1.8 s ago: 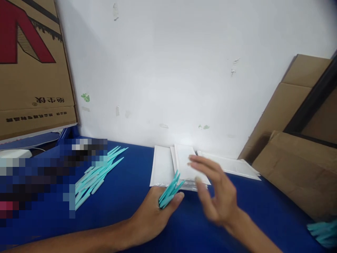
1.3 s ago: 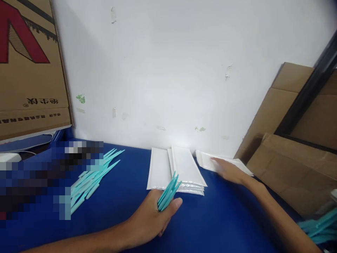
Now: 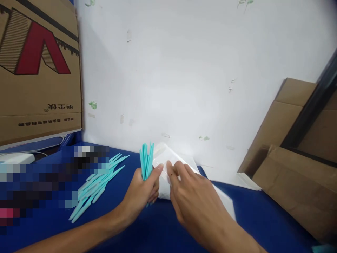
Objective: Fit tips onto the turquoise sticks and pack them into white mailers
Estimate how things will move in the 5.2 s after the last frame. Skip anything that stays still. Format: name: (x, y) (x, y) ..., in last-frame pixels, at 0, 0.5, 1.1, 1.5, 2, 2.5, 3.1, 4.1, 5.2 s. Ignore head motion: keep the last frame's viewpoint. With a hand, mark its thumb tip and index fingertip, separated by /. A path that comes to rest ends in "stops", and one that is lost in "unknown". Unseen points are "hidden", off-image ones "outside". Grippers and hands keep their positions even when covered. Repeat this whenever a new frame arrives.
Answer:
bundle of turquoise sticks: (147, 169) (156, 177) (167, 187) (211, 160) (208, 164) (207, 161) (218, 159) (204, 164) (198, 171)
white bubble mailer: (191, 184) (177, 222) (177, 229) (169, 223) (172, 213) (173, 215) (171, 212) (171, 217) (170, 219)
right hand: (175, 187)/(164, 170) (171, 176)/(155, 168) (174, 152)/(173, 173) (219, 130)/(227, 144) (217, 131)/(225, 147) (220, 128)/(222, 146) (239, 125)/(231, 152) (212, 130)/(212, 146) (212, 130)/(209, 149)

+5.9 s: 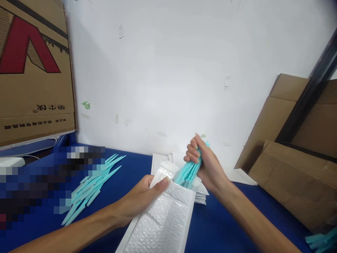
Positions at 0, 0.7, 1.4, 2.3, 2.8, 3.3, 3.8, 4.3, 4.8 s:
white bubble mailer: (161, 215) (154, 195) (147, 196) (143, 204) (157, 170) (158, 179) (159, 173) stops
left hand: (169, 178)/(164, 186) (158, 157)/(159, 163) (153, 148)/(151, 143) (156, 157)/(158, 154) (155, 160)/(158, 166) (154, 176)/(153, 171) (155, 172)/(154, 167) (121, 172)/(112, 168) unknown
right hand: (198, 132)/(196, 148) (190, 137)/(175, 133) (173, 150)/(171, 139) (167, 163)/(163, 163) (149, 138)/(150, 135) (154, 155)/(155, 150) (194, 153)/(189, 153) (214, 167)/(211, 168) (210, 171)/(207, 172)

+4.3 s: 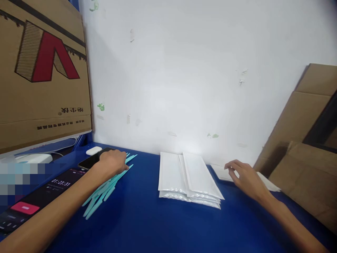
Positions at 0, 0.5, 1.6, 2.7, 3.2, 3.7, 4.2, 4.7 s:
bundle of turquoise sticks: (109, 180) hidden (118, 156) (122, 133) (174, 173) (174, 181) (173, 186) (165, 184)
right hand: (230, 169)/(226, 170) (225, 172)/(221, 174) (222, 174)/(219, 176) (223, 173)/(218, 174) (218, 163)/(211, 134) (191, 140)/(173, 168) (176, 147)/(160, 174) (170, 157)/(158, 158)

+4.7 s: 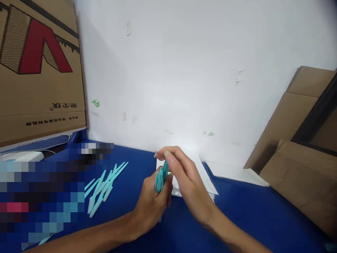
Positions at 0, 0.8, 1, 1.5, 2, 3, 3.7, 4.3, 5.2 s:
left hand: (172, 179)/(172, 188) (170, 159)/(172, 169) (168, 155)/(171, 164) (170, 166)/(175, 166) (170, 164)/(174, 166) (172, 164)/(174, 166) (160, 159)/(161, 166) (166, 163)/(166, 167) (170, 167)/(174, 172)
right hand: (167, 155)/(155, 155) (183, 173)/(174, 164) (166, 193)/(156, 185) (165, 196)/(158, 190) (171, 189)/(163, 200) (168, 192)/(162, 196) (171, 189)/(165, 195) (173, 190)/(165, 193) (169, 195)/(161, 206)

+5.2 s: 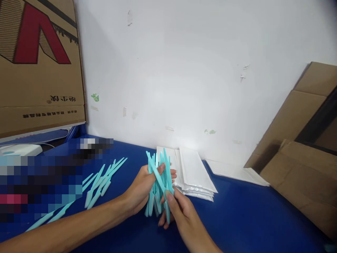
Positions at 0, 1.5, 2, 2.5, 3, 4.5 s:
bundle of turquoise sticks: (160, 183) (161, 187) (164, 183) (164, 184) (162, 188) (170, 186)
left hand: (170, 163)/(173, 169) (173, 165)/(176, 169) (173, 167)/(171, 180) (171, 168)/(171, 181) unknown
right hand: (167, 192)/(159, 203) (170, 191)/(161, 196) (175, 187)/(166, 196) (174, 186)/(166, 194) (173, 190)/(164, 203) (174, 189)/(163, 198)

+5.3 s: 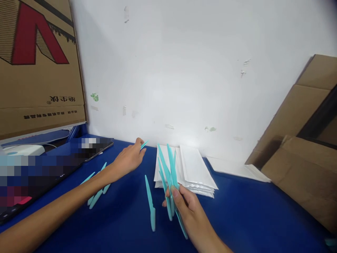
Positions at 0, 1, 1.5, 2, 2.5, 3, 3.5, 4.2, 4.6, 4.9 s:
bundle of turquoise sticks: (171, 183) (172, 182) (180, 178) (170, 176) (165, 181) (163, 179) (161, 178) (149, 165) (172, 187) (173, 191)
single turquoise stick: (151, 204) (143, 163) (168, 173) hidden hidden hidden hidden hidden hidden hidden
few turquoise sticks: (135, 153) (129, 162) (125, 167) stops
left hand: (146, 148)/(144, 145) (148, 164)/(146, 165) (178, 167)/(175, 184) (162, 157)/(163, 170) (166, 158)/(169, 161) (163, 162)/(165, 161) (175, 170)/(171, 167) (161, 153)/(161, 154) (184, 190)/(178, 199) (189, 191)/(182, 206)
right hand: (172, 186)/(165, 196) (174, 184)/(165, 193) (182, 183)/(170, 190) (177, 184)/(166, 190) (172, 187)/(164, 195) (168, 189)/(158, 190) (161, 194)/(153, 188) (176, 199)/(171, 208) (171, 213)/(182, 172) (174, 209)/(176, 174)

